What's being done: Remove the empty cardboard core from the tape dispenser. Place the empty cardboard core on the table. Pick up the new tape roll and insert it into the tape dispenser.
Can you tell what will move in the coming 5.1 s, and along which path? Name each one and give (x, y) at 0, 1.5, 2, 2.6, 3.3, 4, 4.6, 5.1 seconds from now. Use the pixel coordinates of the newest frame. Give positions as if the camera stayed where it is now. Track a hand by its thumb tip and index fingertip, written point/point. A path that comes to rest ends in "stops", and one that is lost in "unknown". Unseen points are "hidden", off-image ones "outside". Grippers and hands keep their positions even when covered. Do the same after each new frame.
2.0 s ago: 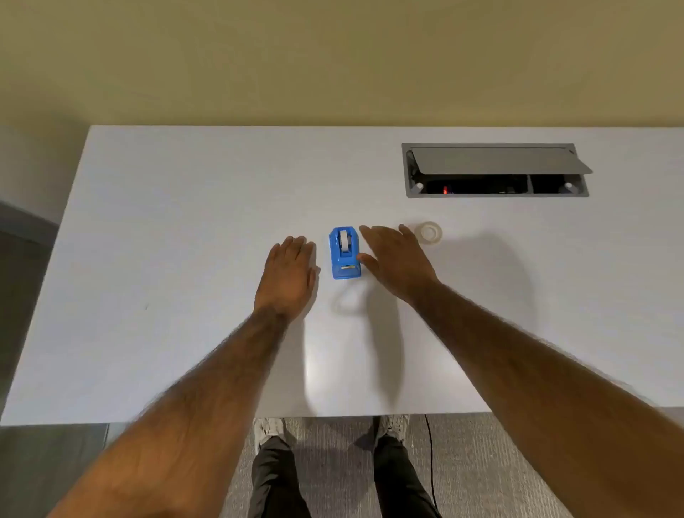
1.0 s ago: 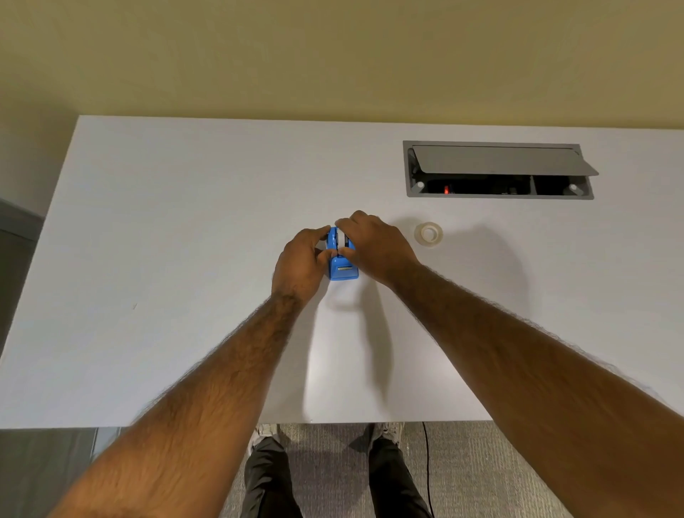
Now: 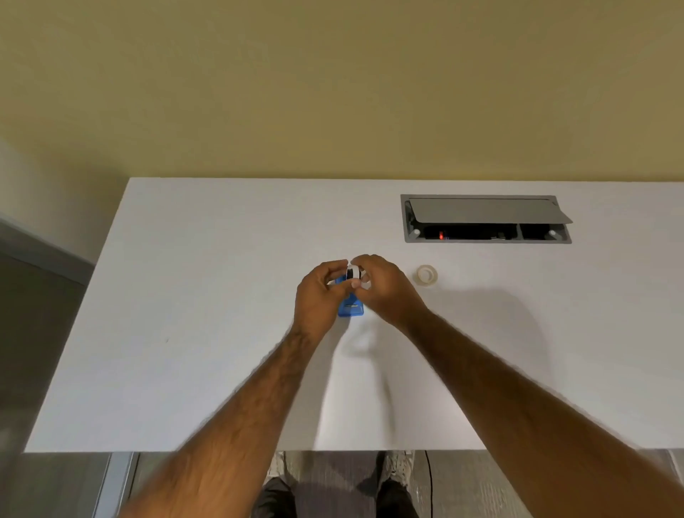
thin white empty tape core: (356, 272) (340, 262) (322, 235) (352, 231) stops
small black dispenser spindle: (352, 273) hidden (365, 268) (393, 297) (394, 307) hidden hidden (336, 265)
left hand: (353, 282)/(346, 266) (343, 265)/(343, 249) (332, 246)/(321, 229) (356, 236)/(349, 223) (354, 246)/(348, 222) (349, 266)/(356, 264) (333, 265)/(337, 265) (328, 270)/(331, 259)
right hand: (354, 283)/(354, 264) (352, 262)/(347, 252) (375, 272)/(364, 261) (400, 300)/(389, 292) (401, 309)/(391, 303) (360, 273)/(353, 262) (349, 271)/(339, 261) (372, 269)/(368, 261)

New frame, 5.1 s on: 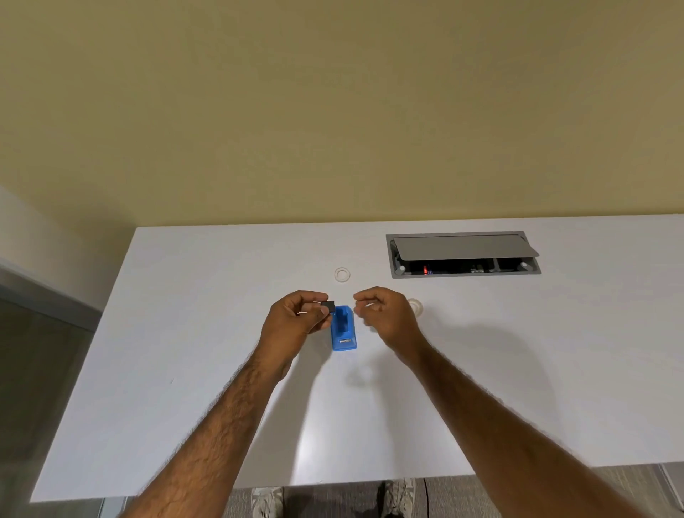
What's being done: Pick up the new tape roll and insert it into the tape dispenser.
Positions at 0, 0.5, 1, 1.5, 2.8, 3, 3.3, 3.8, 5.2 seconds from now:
small black dispenser spindle: (329, 307) (325, 308) (325, 306) (328, 293) (348, 288) (348, 288) (347, 288) (341, 288) (343, 309)
full beige tape roll: (414, 308) (413, 308) (404, 307) (364, 297) (357, 289) (355, 290) (353, 289) (347, 290) (346, 307)
left hand: (323, 311)/(325, 301) (320, 311)/(320, 305) (320, 310)/(321, 300) (322, 301)/(325, 287) (345, 298)/(350, 280) (343, 297)/(345, 284) (344, 297)/(344, 285) (338, 299)/(337, 286) (320, 314)/(328, 309)
right hand: (362, 308)/(357, 300) (423, 319)/(413, 305) (413, 321)/(402, 305) (363, 307)/(362, 284) (355, 306)/(353, 268) (353, 309)/(352, 268) (351, 307)/(350, 268) (350, 307)/(348, 268) (351, 321)/(345, 300)

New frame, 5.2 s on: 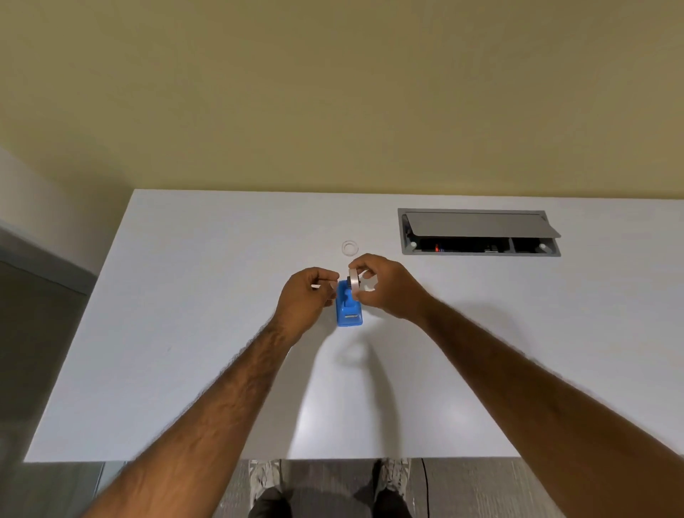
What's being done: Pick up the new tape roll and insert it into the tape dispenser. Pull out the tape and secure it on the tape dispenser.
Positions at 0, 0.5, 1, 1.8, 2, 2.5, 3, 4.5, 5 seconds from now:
left hand: (327, 286)/(335, 282) (335, 299)/(335, 289) (336, 300)/(335, 290) (335, 299)/(335, 289) (337, 297)/(335, 284) (339, 296)/(337, 284) (349, 305)/(340, 289) (352, 299)/(345, 282) (353, 299)/(349, 281)
right hand: (359, 296)/(353, 273) (355, 297)/(353, 278) (351, 298)/(350, 279) (347, 300)/(347, 288) (346, 299)/(348, 289) (344, 301)/(346, 289) (347, 295)/(346, 279) (351, 276)/(351, 283) (352, 282)/(352, 287)

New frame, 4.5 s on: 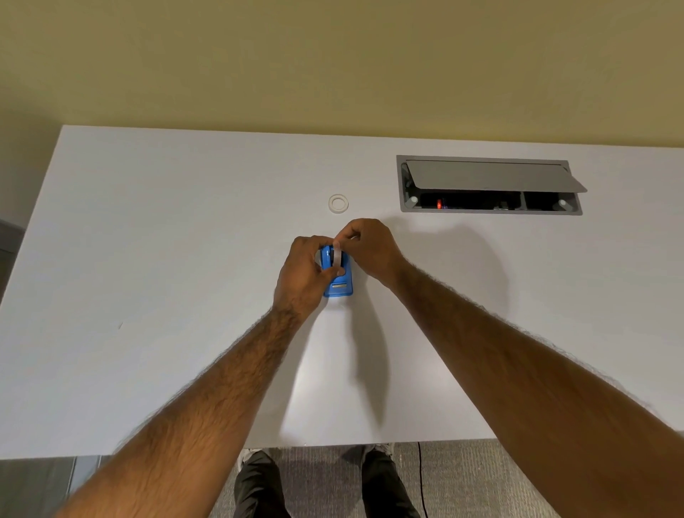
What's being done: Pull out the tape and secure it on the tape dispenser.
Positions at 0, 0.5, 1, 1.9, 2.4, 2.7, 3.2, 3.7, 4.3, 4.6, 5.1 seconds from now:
left hand: (341, 265)/(333, 245) (342, 265)/(338, 244) (344, 262)/(338, 245) (344, 263)/(341, 246) (343, 265)/(334, 244) (344, 263)/(336, 245) (344, 265)/(337, 247) (344, 268)/(334, 246) (334, 266)/(332, 246) (323, 248)/(334, 240) (330, 252)/(335, 243)
right hand: (340, 238)/(340, 246) (341, 245)/(341, 250) (339, 244)/(344, 249) (341, 243)/(346, 251) (347, 246)/(348, 253) (343, 244)/(346, 250) (343, 242)/(349, 248) (345, 251)/(346, 250) (341, 245)/(348, 253) (339, 253)/(349, 258) (357, 268)/(352, 275)

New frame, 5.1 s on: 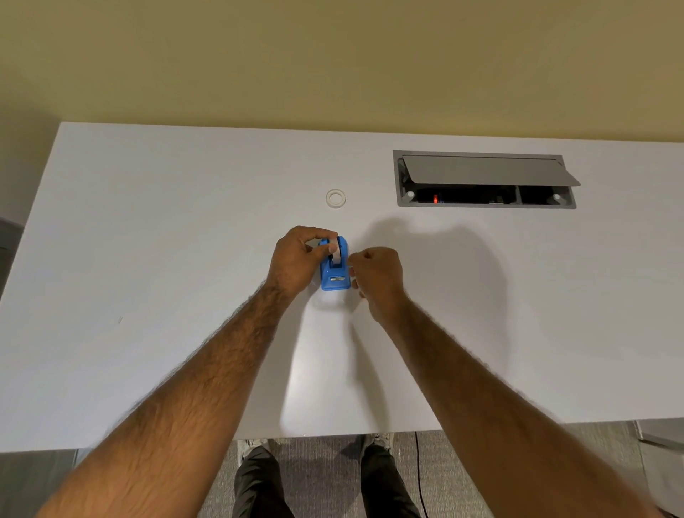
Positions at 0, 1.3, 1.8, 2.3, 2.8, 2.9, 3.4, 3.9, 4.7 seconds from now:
left hand: (328, 245)/(333, 237) (320, 250)/(325, 238) (321, 248)/(326, 236) (323, 248)/(325, 236) (320, 249)/(323, 236) (320, 248)/(323, 236) (340, 247)/(326, 238) (333, 239)/(326, 237) (310, 240)/(320, 242)
right hand: (355, 261)/(349, 268) (336, 261)/(333, 265) (334, 272)/(334, 272) (336, 273)/(339, 276) (339, 280)/(339, 286) (340, 280)/(341, 285) (340, 278)/(339, 285) (340, 281)/(337, 287) (348, 288)/(346, 292)

